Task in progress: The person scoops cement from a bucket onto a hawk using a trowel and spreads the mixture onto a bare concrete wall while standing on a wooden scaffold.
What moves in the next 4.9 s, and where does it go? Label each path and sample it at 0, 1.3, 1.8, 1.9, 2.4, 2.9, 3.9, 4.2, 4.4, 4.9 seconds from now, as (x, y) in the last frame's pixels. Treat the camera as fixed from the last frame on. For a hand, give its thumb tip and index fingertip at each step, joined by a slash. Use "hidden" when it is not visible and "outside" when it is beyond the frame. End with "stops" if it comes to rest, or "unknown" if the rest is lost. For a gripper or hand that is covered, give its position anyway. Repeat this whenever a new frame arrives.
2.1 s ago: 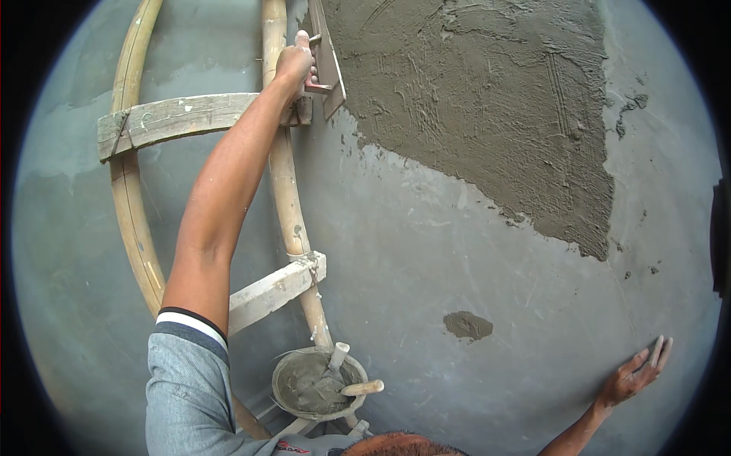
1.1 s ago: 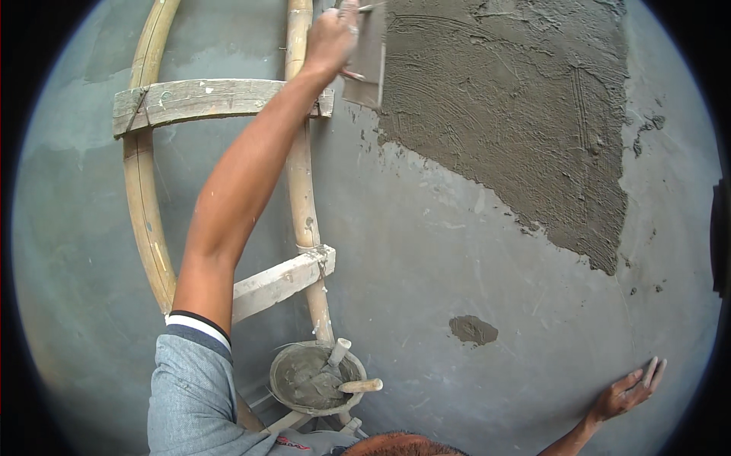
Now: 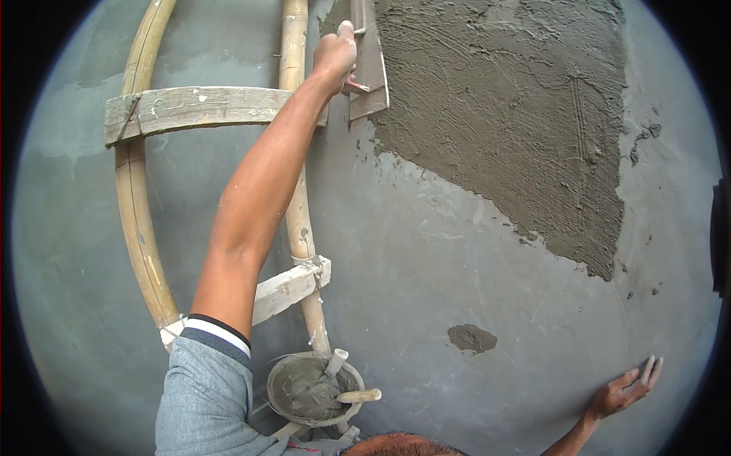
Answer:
long rectangular metal plastering trowel: (367, 48) (497, 158) (390, 60) (437, 71) (502, 151) (354, 62) (362, 72) (378, 89) (386, 67) (557, 76)
left hand: (349, 21)/(356, 55) (483, 164)/(450, 159) (374, 27)/(380, 64) (422, 30)/(410, 58) (493, 139)/(467, 150) (333, 34)/(344, 62) (343, 40)/(351, 71) (346, 61)/(359, 77) (347, 40)/(363, 51) (552, 27)/(545, 60)

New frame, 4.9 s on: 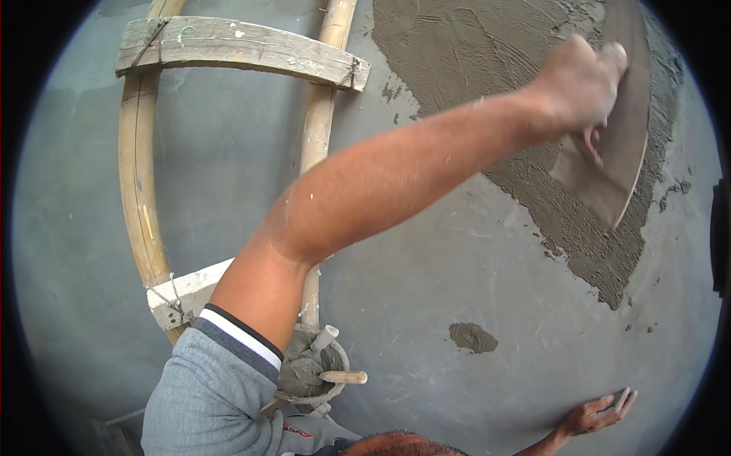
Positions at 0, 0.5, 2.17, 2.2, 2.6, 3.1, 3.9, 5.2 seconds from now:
long rectangular metal plastering trowel: (617, 108) (401, 67) (617, 222) (624, 241) (585, 255) (503, 250) (678, 157) hidden
left hand: (625, 65)/(608, 89) (373, 36)/(383, 60) (624, 205)/(589, 204) (635, 238)/(601, 228) (568, 253)/(543, 249) (482, 305)/(475, 290) (320, 201)/(312, 193) (268, 264)/(249, 248)
right hand: (615, 398)/(631, 388) (613, 397)/(629, 386) (610, 400)/(627, 389) (609, 400)/(627, 389) (608, 398)/(626, 388) (487, 401)/(511, 376) unknown

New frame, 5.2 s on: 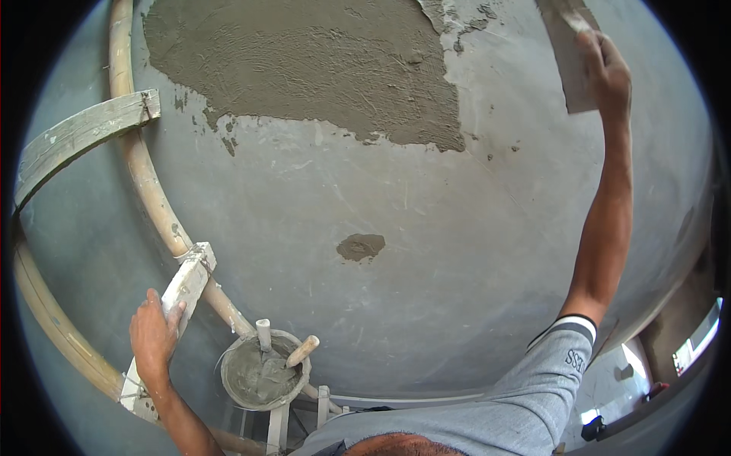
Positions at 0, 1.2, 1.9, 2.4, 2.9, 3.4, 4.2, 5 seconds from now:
long rectangular metal plastering trowel: (571, 40) (558, 11) (558, 30) (495, 37) (439, 56) (447, 122) (523, 49) (449, 189)
right hand: (581, 34)/(578, 35) (538, 1)/(550, 1) (546, 23)/(559, 27) (497, 22)/(505, 20) (466, 54)/(468, 56) (469, 153)/(476, 138) (543, 18)/(526, 29) (471, 219)/(455, 219)

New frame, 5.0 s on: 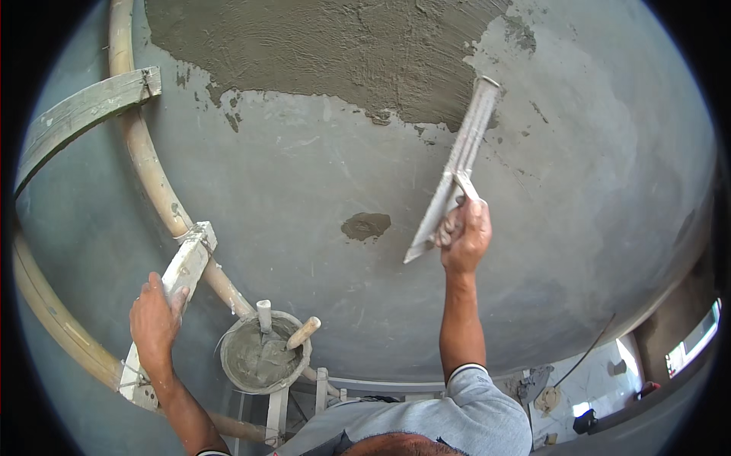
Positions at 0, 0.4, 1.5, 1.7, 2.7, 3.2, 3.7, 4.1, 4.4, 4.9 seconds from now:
long rectangular metal plastering trowel: (457, 171) (299, 83) (366, 174) (304, 163) (234, 283) (195, 357) (194, 380) (235, 380) (244, 382) (244, 384)
small trowel with tan wooden handle: (290, 344) (290, 344) (290, 344) (290, 344) hidden hidden (292, 346) (279, 333) (287, 340) (288, 348)
left hand: (185, 289)/(162, 284) (185, 290)/(162, 289) (188, 294)/(162, 294) (192, 294)/(165, 293) (256, 312)/(242, 302) (212, 370)/(202, 356) (198, 405)/(191, 391) (226, 388)/(228, 381) (236, 385)/(239, 380) (238, 388)/(239, 381)
right hand: (479, 202)/(462, 202) (297, 106)/(304, 110) (373, 218)/(361, 208) (312, 197)/(309, 194) (256, 323)/(252, 308) (285, 351)/(272, 341) (301, 343)/(302, 330) (292, 324)/(291, 320) (303, 334)/(301, 333) (301, 336)/(301, 333)

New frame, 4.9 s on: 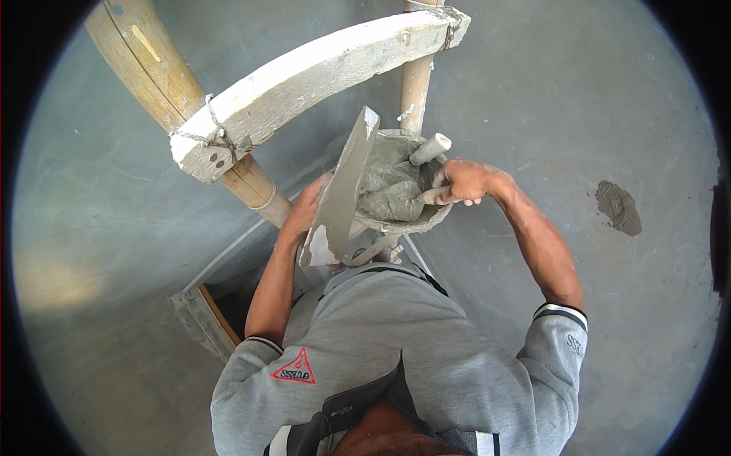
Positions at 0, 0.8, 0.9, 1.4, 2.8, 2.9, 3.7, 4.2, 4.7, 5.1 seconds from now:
long rectangular metal plastering trowel: (342, 189) (337, 187) (346, 193) (366, 193) (637, 135) (682, 124) hidden hidden hidden hidden
small trowel with tan wooden handle: (420, 198) (444, 197) (453, 202) (436, 213) (437, 201) stops
left hand: (331, 189)/(339, 182) (333, 186)/(341, 171) (345, 192)/(358, 180) (370, 184)/(389, 179) (625, 99)/(636, 91) (670, 73)/(677, 79) unknown
right hand: (444, 201)/(445, 197) (488, 226)/(485, 210) (494, 243)/(495, 221) (454, 256)/(468, 232) (530, 314)/(550, 299) (591, 288)/(622, 279) unknown

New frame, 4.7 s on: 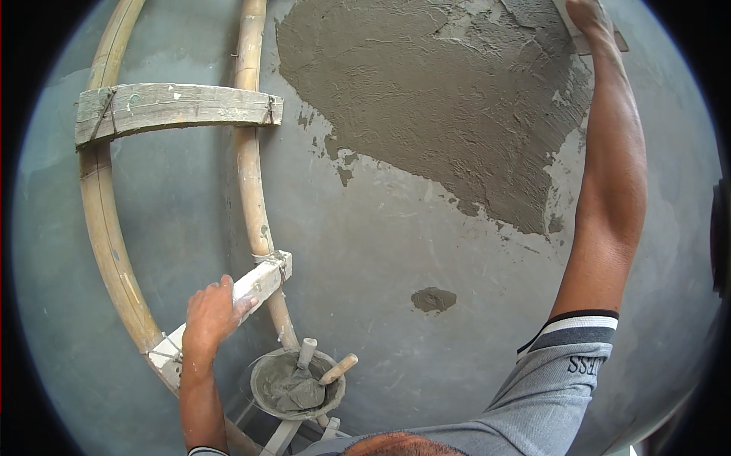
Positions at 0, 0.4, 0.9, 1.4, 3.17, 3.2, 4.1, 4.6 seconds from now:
long rectangular metal plastering trowel: (580, 21) (514, 2) (566, 8) (526, 13) outside outside (537, 23) (572, 42)
right hand: outside outside outside outside outside outside (546, 9)/outside (583, 25)/(584, 15)

